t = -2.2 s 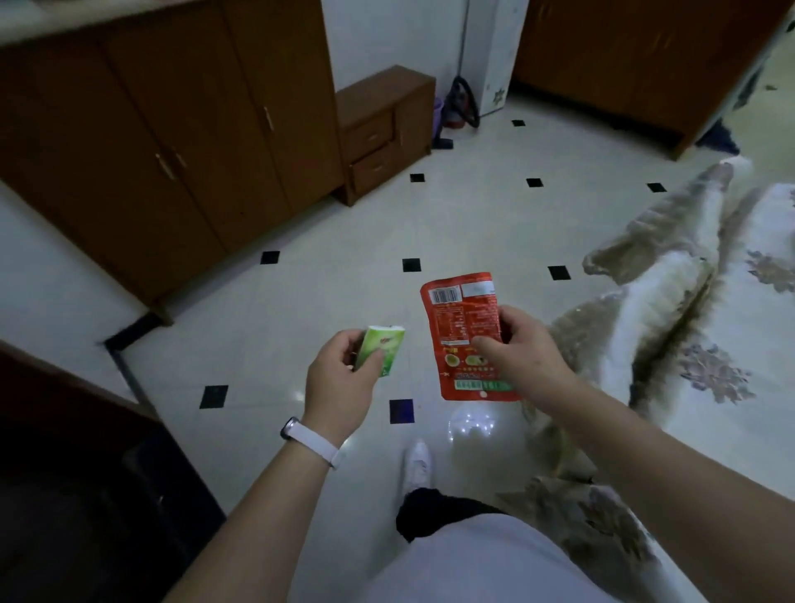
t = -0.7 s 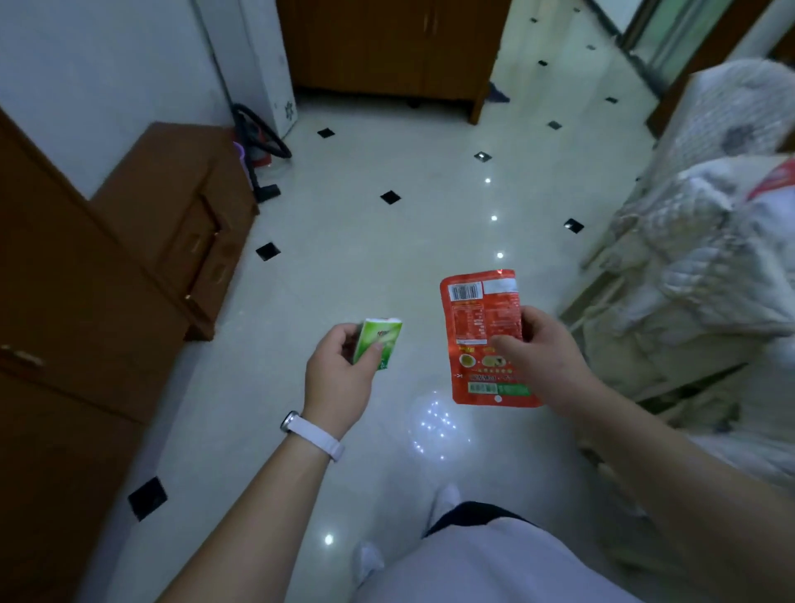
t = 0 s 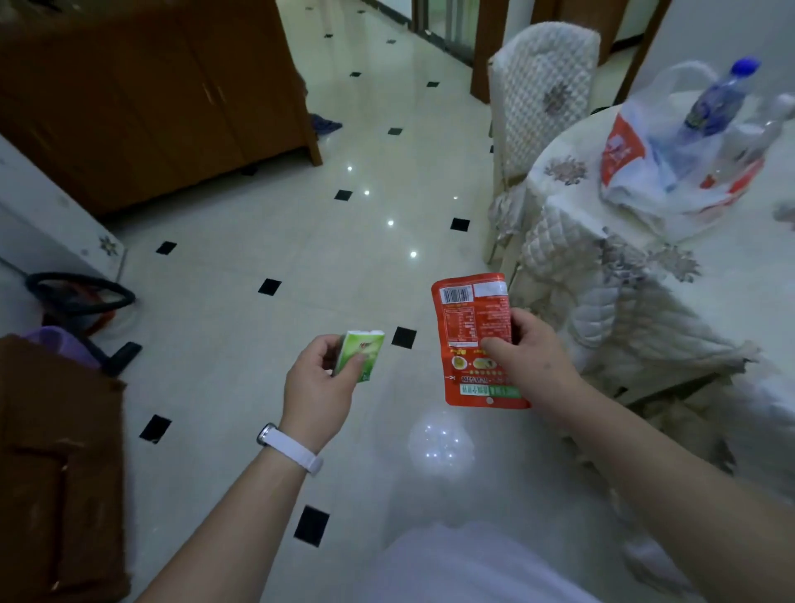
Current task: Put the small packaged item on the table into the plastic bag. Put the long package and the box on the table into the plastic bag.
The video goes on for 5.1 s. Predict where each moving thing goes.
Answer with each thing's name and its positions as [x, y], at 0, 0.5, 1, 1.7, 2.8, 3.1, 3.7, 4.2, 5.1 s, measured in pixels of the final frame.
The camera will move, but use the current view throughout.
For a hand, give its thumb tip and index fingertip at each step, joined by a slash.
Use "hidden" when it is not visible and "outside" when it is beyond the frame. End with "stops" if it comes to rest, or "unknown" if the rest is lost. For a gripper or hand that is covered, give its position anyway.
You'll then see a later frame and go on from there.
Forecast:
small green tissue pack: [360, 353] [385, 241] [388, 145] [495, 103] [676, 116] [663, 140] [661, 131] [661, 131] hidden
red snack pouch: [477, 341] [458, 223] [417, 115] [533, 78] [702, 71] [690, 93] [686, 69] [659, 68] hidden
left hand: [361, 356]/[356, 347] [383, 236]/[382, 225] [383, 132]/[382, 125] [495, 88]/[497, 81] [676, 99]/[684, 102] [662, 122]/[674, 129] [654, 109]/[681, 107] [625, 116]/[654, 125] [549, 340]/[575, 369]
right hand: [481, 337]/[477, 321] [466, 234]/[465, 222] [435, 137]/[434, 121] [540, 97]/[552, 91] [694, 113]/[709, 112] [680, 133]/[689, 139] [664, 116]/[687, 119] [612, 137]/[638, 149] [517, 340]/[527, 382]

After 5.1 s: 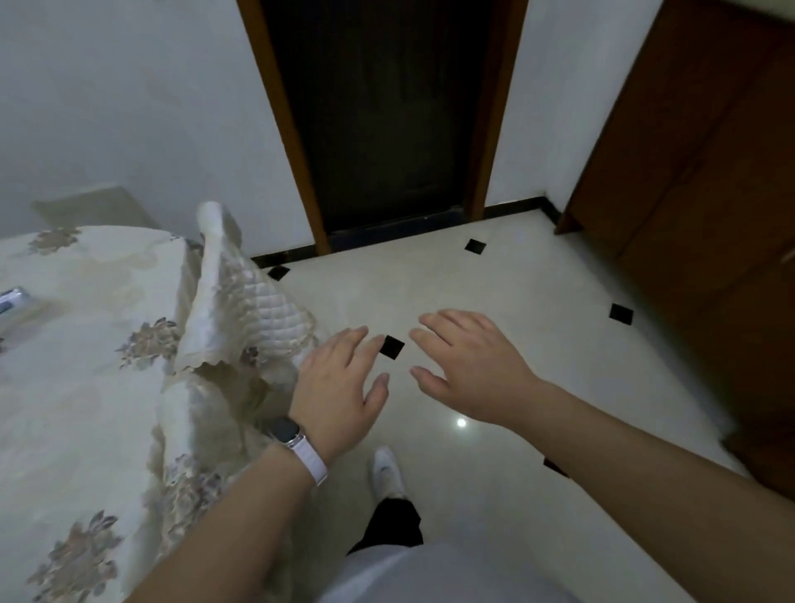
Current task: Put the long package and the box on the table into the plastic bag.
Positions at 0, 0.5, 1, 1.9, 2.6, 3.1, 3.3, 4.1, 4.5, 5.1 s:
long plastic wrap roll: [10, 301] [10, 301] [10, 301] [10, 301] [10, 301] [10, 301] [10, 301] [10, 301] [10, 301] outside
left hand: [380, 376]/[374, 340] [344, 228]/[343, 209] [321, 170]/[315, 160] [260, 104]/[250, 101] [133, 93]/[120, 90] [48, 98]/[30, 101] [17, 104]/outside outside outside outside
right hand: [418, 369]/[421, 337] [364, 222]/[371, 210] [343, 159]/[345, 157] [275, 94]/[271, 94] [147, 82]/[139, 81] [57, 88]/[44, 90] [22, 92]/[8, 99] outside outside outside

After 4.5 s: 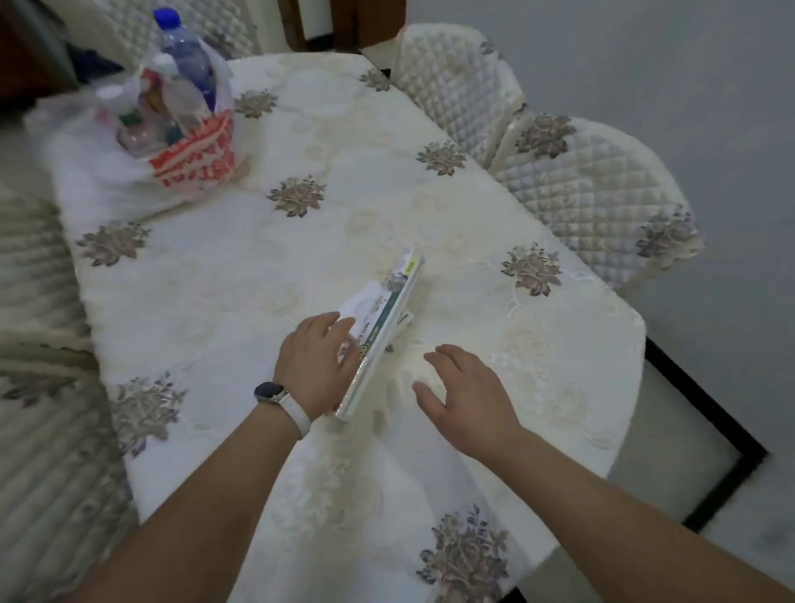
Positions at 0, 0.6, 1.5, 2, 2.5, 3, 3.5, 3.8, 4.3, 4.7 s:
long plastic wrap roll: [380, 333] [388, 339] [479, 343] [360, 454] outside outside outside hidden outside outside
small white box: [363, 311] [369, 309] [404, 341] [240, 542] outside hidden hidden hidden outside outside
left hand: [352, 349]/[348, 332] [375, 326]/[355, 314] [402, 337]/[386, 332] [228, 545]/[194, 542] outside unknown
right hand: [419, 384]/[429, 362] [373, 324]/[396, 313] [462, 332]/[469, 315] [331, 462]/[335, 418] outside unknown

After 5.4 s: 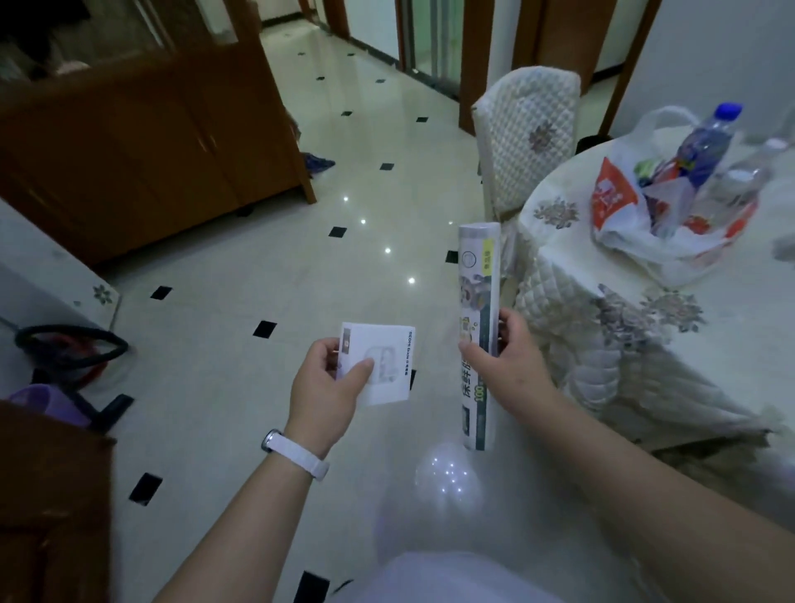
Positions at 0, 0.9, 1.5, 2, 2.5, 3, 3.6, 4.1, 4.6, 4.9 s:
long plastic wrap roll: [478, 336] [441, 128] [569, 86] [703, 21] [711, 1] [692, 17] [685, 22] [677, 7] [650, 58] [666, 20]
small white box: [376, 362] [383, 117] [520, 76] [641, 43] [670, 51] [669, 48] [656, 49] stops
white and red plastic bag: [658, 224] [658, 224] [658, 224] [658, 224] [658, 224] [658, 224] [617, 223] [614, 215] [609, 213] [609, 230]
left hand: [367, 359]/[351, 347] [409, 170]/[404, 163] [513, 138]/[513, 132] [627, 110]/[635, 97] [658, 134]/[673, 125] [661, 144]/[683, 139] [619, 161]/[624, 170] [606, 155]/[606, 159] [605, 151]/[604, 160] [600, 173]/[607, 184]
right hand: [461, 339]/[479, 317] [457, 167]/[477, 153] [565, 134]/[589, 127] [693, 112]/[733, 104] [701, 117]/[744, 112] [680, 141]/[714, 130] [673, 144]/[712, 131] [666, 120]/[702, 107] [635, 157]/[664, 148] [649, 124]/[683, 114]

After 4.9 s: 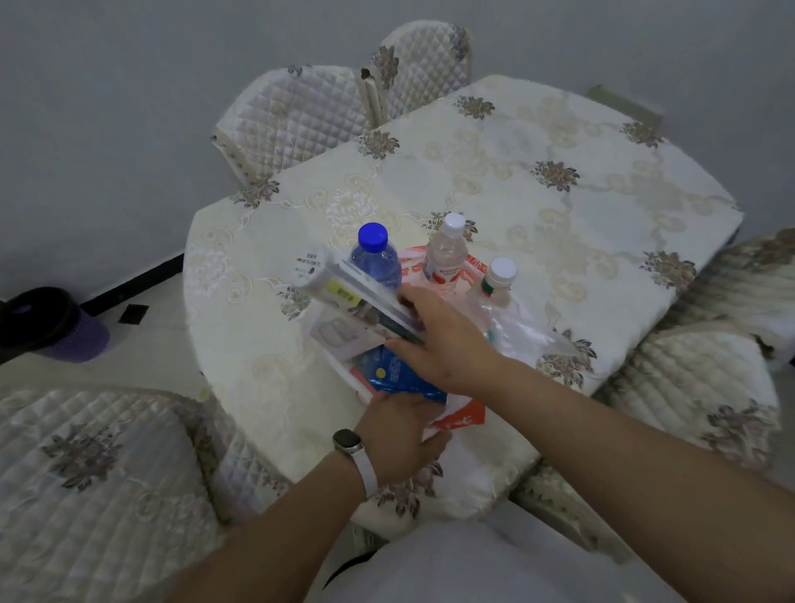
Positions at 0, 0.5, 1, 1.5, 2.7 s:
long plastic wrap roll: [379, 306] [425, 343] [426, 355] [434, 357] [434, 357]
white and red plastic bag: [453, 400] [449, 386] [444, 392] [431, 381] [417, 370]
left hand: [448, 426]/[444, 410] [462, 412]/[468, 414] [430, 386]/[433, 380] [321, 311]/[310, 290] [372, 286]/[377, 283]
right hand: [388, 341]/[389, 293] [438, 360]/[431, 325] [428, 365]/[429, 333] [567, 349]/[567, 339] [498, 314]/[500, 330]

